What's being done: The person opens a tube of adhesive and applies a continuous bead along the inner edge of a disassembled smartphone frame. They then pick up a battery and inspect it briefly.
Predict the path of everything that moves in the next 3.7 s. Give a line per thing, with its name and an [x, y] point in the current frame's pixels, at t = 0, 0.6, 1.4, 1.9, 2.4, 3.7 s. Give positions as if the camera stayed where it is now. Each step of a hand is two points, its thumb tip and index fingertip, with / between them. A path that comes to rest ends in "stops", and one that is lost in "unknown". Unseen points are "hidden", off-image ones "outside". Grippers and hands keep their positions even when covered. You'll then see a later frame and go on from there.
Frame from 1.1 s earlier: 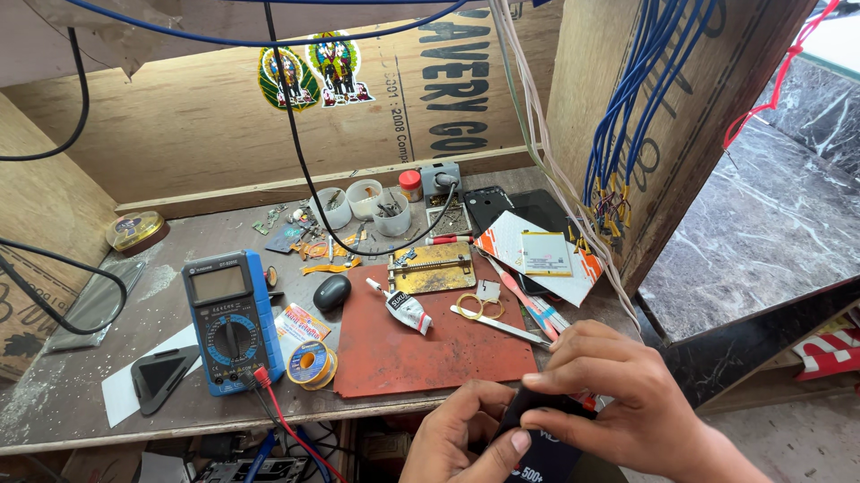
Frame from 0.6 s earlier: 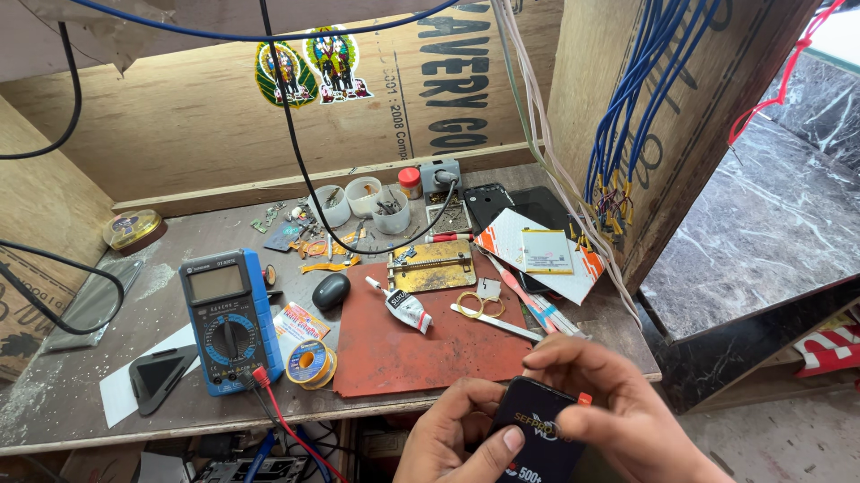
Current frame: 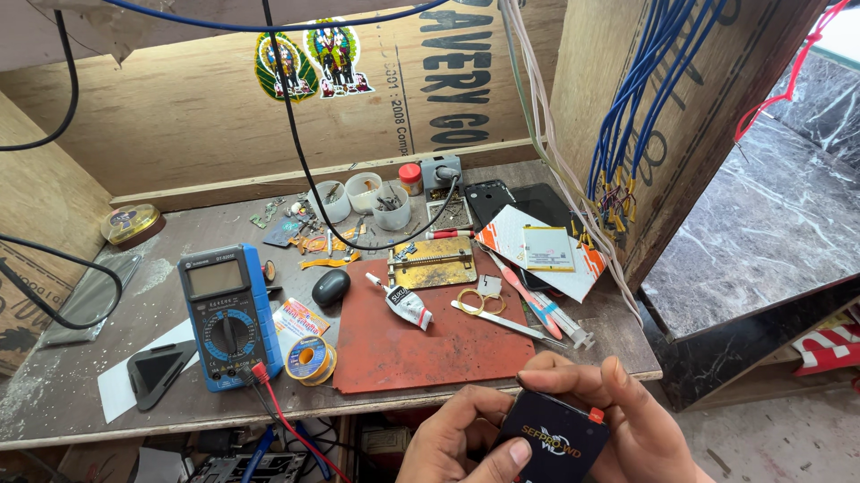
black phone battery with orange tab: [548, 448] [549, 449] [548, 445] [542, 439] [533, 435] [517, 441]
left hand: [523, 443]/[521, 413] [529, 442]/[529, 414] [531, 442]/[526, 410] [522, 432]/[521, 401] [507, 424]/[505, 397] [492, 428]/[487, 398]
right hand: [619, 364]/[541, 383] [612, 406]/[563, 397] [604, 403]/[571, 378] [638, 419]/[593, 387] [630, 380]/[595, 365] [648, 355]/[595, 346]

